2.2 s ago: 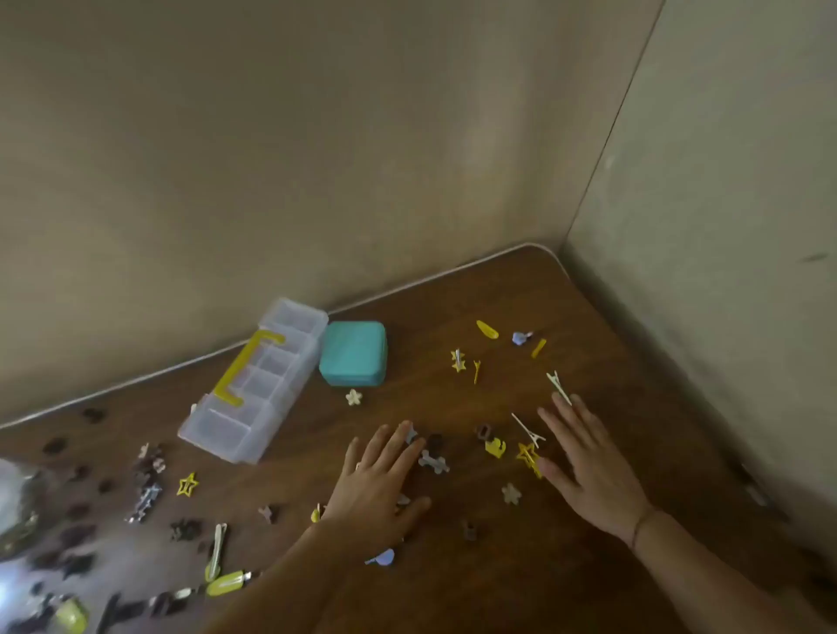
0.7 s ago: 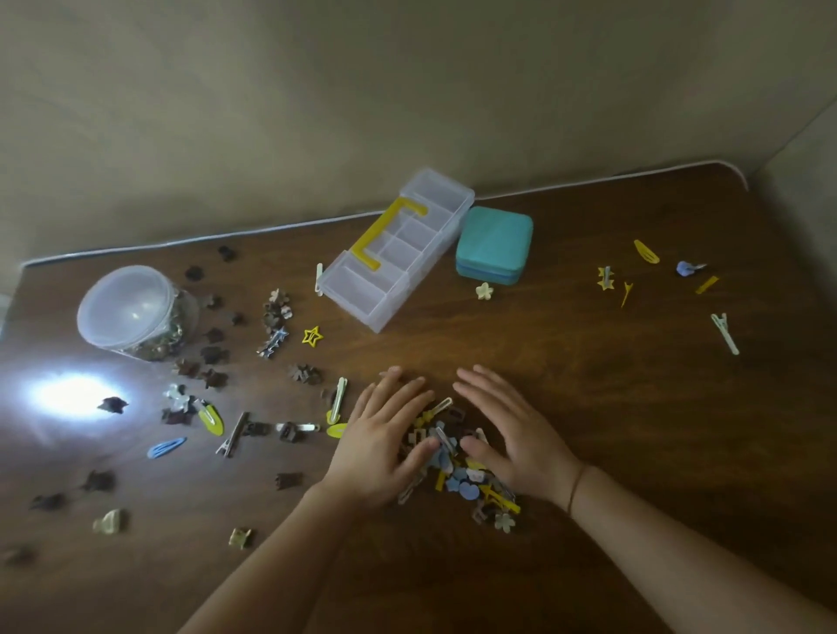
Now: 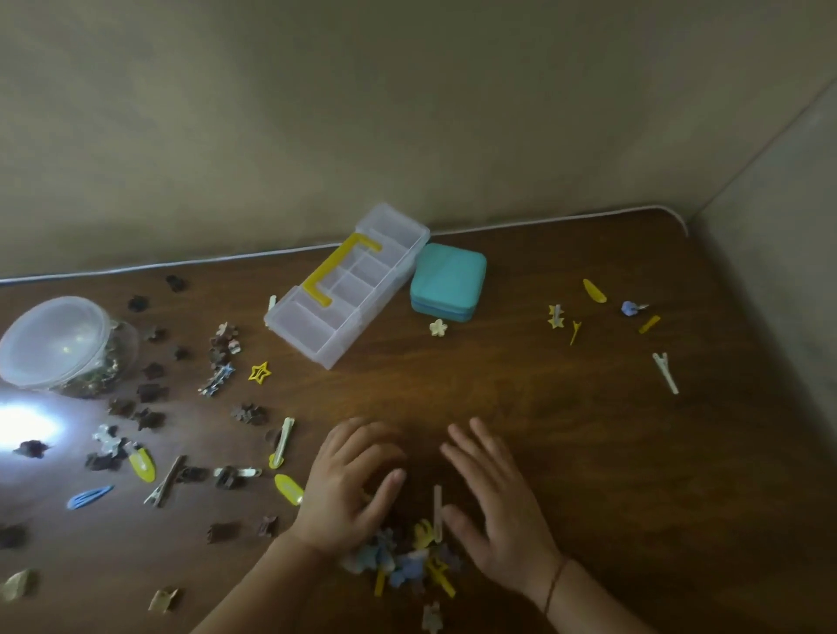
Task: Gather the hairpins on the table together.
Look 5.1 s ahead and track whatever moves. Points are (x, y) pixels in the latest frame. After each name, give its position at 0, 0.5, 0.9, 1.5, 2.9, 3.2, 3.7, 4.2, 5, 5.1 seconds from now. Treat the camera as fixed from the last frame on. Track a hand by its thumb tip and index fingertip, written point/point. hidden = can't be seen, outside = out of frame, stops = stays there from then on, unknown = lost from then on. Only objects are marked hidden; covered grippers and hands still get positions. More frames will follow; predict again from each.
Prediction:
small cream flower clip: (438, 328) (453, 335) (485, 381) hidden hidden hidden hidden hidden hidden hidden
pile of assorted hairpins: (405, 556) (426, 504) (426, 504) (396, 534) (394, 542) (395, 558) (330, 527) (330, 527) (361, 558) (360, 551)
left hand: (400, 463)/(404, 457) (465, 358)/(453, 329) (478, 381)/(483, 373) (384, 426)/(386, 410) (378, 476)/(382, 455) (364, 512)/(376, 487) (218, 461)/(230, 444) (204, 354)/(208, 318) (291, 471)/(301, 420) (311, 501)/(320, 444)
right hand: (440, 497)/(438, 440) (626, 317)/(648, 293) (554, 314)/(550, 280) (390, 479)/(385, 421) (389, 551)/(384, 479) (364, 498)/(360, 439) (265, 489)/(271, 435) (227, 350)/(248, 311) (316, 457)/(305, 440) (311, 442)/(302, 425)

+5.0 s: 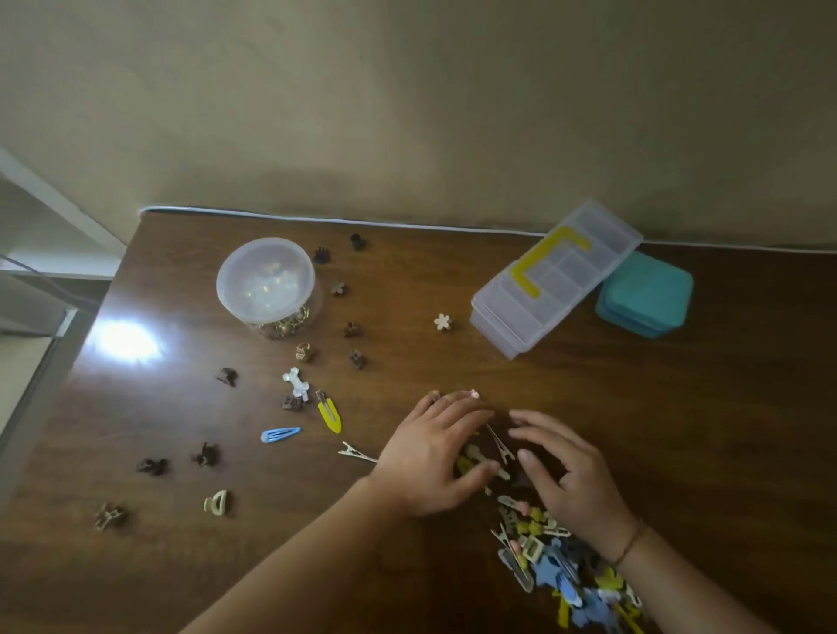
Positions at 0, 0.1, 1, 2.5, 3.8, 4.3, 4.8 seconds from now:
blue snap hair clip: (280, 434) (280, 434) (280, 434) (280, 434) (314, 436) (467, 519) (467, 519)
yellow oval hair clip: (330, 414) (330, 414) (330, 414) hidden hidden (351, 459) hidden
white bone-shaped hair clip: (297, 383) (297, 383) (297, 383) (296, 379) hidden hidden (465, 489)
pile of assorted hairpins: (562, 562) (563, 555) (585, 579) hidden hidden (505, 592) (558, 571)
left hand: (498, 459)/(493, 407) (520, 493)/(515, 436) (526, 527)/(510, 478) (375, 378)/(363, 343) (360, 470)/(360, 416) (286, 505)/(261, 449) (478, 530)/(462, 453)
right hand: (520, 449)/(505, 430) (523, 435)/(508, 414) (562, 504)/(524, 477) (337, 257)/(320, 237) (340, 392)/(333, 368) (353, 472)/(340, 430) (615, 544)/(612, 484)

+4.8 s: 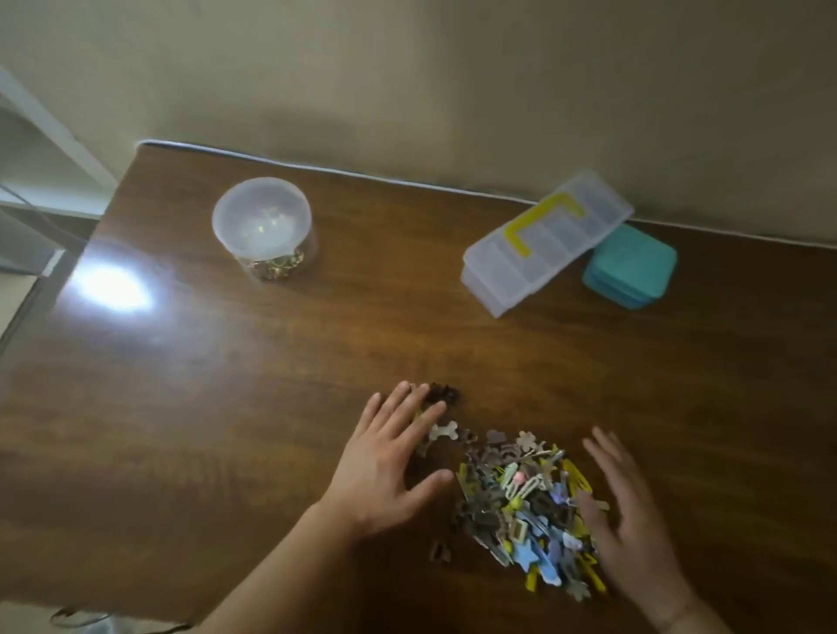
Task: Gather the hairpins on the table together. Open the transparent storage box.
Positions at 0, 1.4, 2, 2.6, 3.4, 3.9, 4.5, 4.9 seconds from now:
transparent storage box with yellow handle: (545, 243) (545, 243) (461, 334) (445, 356) (446, 352) (447, 346) (440, 336) (447, 341)
white bone-shaped hair clip: (443, 431) hidden hidden hidden hidden hidden (478, 469) (478, 469)
pile of assorted hairpins: (523, 507) (494, 502) (461, 530) stops
left hand: (452, 465)/(443, 398) (540, 317)/(485, 257) (406, 398)/(392, 304) (409, 415)/(370, 343) (406, 411)/(366, 343) (406, 409)/(364, 339) (395, 408)/(359, 333) (387, 409)/(355, 332)
right hand: (577, 484)/(581, 435) (505, 438)/(503, 379) (540, 371)/(535, 364) (499, 361)/(504, 364) (423, 392)/(432, 389) (415, 370)/(417, 376) (475, 393)/(458, 371) (441, 477)/(419, 456)

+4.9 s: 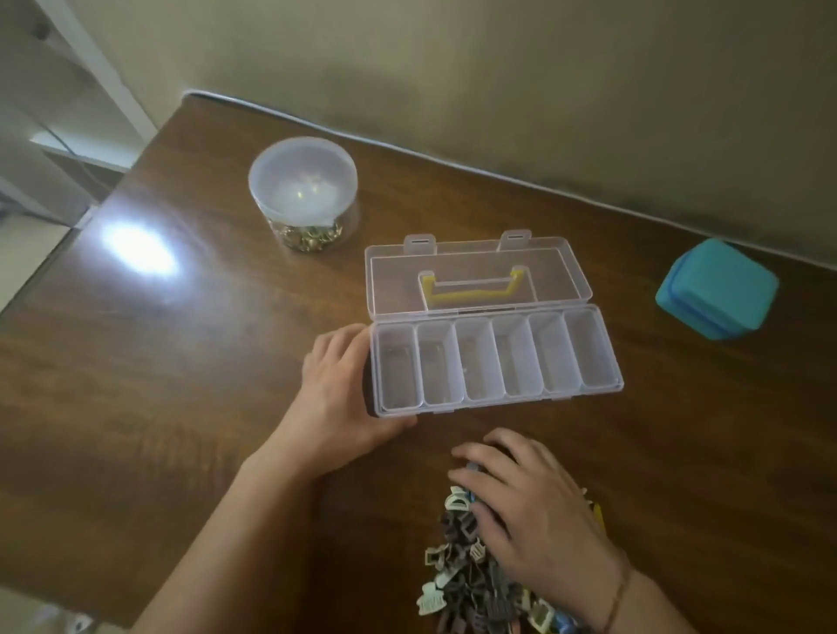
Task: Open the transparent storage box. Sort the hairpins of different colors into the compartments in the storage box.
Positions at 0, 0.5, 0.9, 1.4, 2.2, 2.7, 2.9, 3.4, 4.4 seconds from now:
transparent storage box with yellow handle: (492, 346) (497, 396) (478, 432) (481, 433) (446, 443) (477, 439) (484, 438) (462, 444) (479, 441)
blue snap hair clip: hidden hidden hidden (472, 498) (403, 422) (392, 433) stops
yellow oval hair clip: hidden hidden hidden (481, 516) (481, 516) (481, 514) (493, 515) (409, 407) (386, 424)
left hand: (417, 415)/(390, 320) (419, 442)/(402, 353) (427, 463)/(380, 341) (405, 459)/(401, 348) (411, 461)/(410, 349) (409, 464)/(411, 350) (412, 462)/(412, 348) (410, 457)/(412, 346) (408, 466)/(413, 346)
right hand: (472, 508)/(447, 478) (461, 513)/(449, 491) (448, 505)/(441, 491) (480, 502)/(449, 470) (409, 398)/(393, 397) (491, 503)/(446, 475) (492, 503)/(465, 475) (404, 416)/(400, 376) (487, 515)/(472, 508)

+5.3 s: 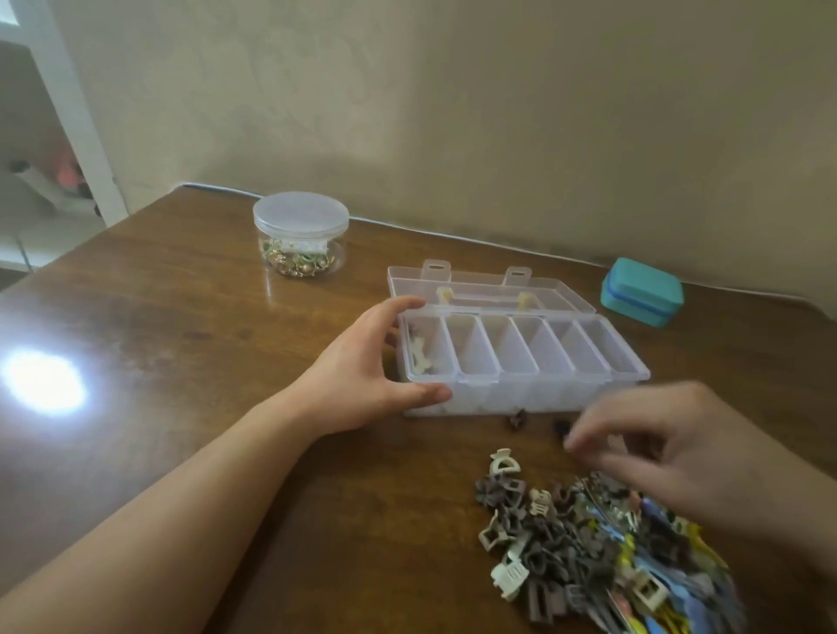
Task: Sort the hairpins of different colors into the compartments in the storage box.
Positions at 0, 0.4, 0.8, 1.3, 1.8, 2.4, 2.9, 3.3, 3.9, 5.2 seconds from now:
transparent storage box with yellow handle: (515, 350) (519, 353) (517, 350) (490, 348) (480, 365) (515, 354) (514, 354) (513, 351) (507, 348) (498, 360)
pile of assorted hairpins: (602, 549) (602, 549) (602, 549) (602, 549) (602, 549) (638, 549) (610, 561) stops
right hand: (582, 469)/(560, 463) (588, 508)/(584, 507) (562, 501)/(555, 472) (497, 322)/(503, 310) (459, 318)/(449, 318) (445, 612)/(446, 546) (453, 616)/(457, 577) (410, 523)/(403, 555) (495, 416)/(495, 414) (461, 313)/(454, 298)

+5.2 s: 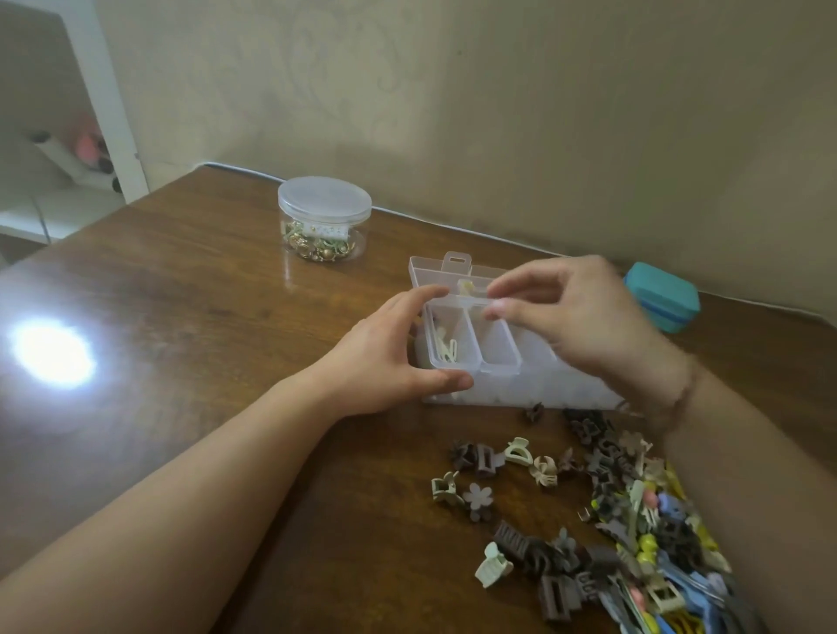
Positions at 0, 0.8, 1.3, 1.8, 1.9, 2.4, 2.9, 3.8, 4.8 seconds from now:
transparent storage box with yellow handle: (521, 353) (555, 362) (547, 360) (536, 366) (546, 358) (557, 363) (537, 381) (558, 367) (557, 363)
yellow oval hair clip: hidden (615, 515) (615, 515) (615, 515) (615, 515) (603, 514) (483, 345) (462, 365) (462, 365)
long pale hair clip with yellow tip: hidden (634, 519) (569, 345) (454, 358) (454, 358) (454, 358) hidden hidden hidden
left hand: (473, 381)/(454, 284) (486, 399)/(469, 295) stops
right hand: (488, 304)/(482, 289) (613, 509)/(605, 478) (590, 319)/(590, 298) (540, 333)/(527, 325) (577, 432)/(571, 426) (576, 520)/(572, 484) (476, 323)/(476, 315) outside (602, 502)/(604, 487)

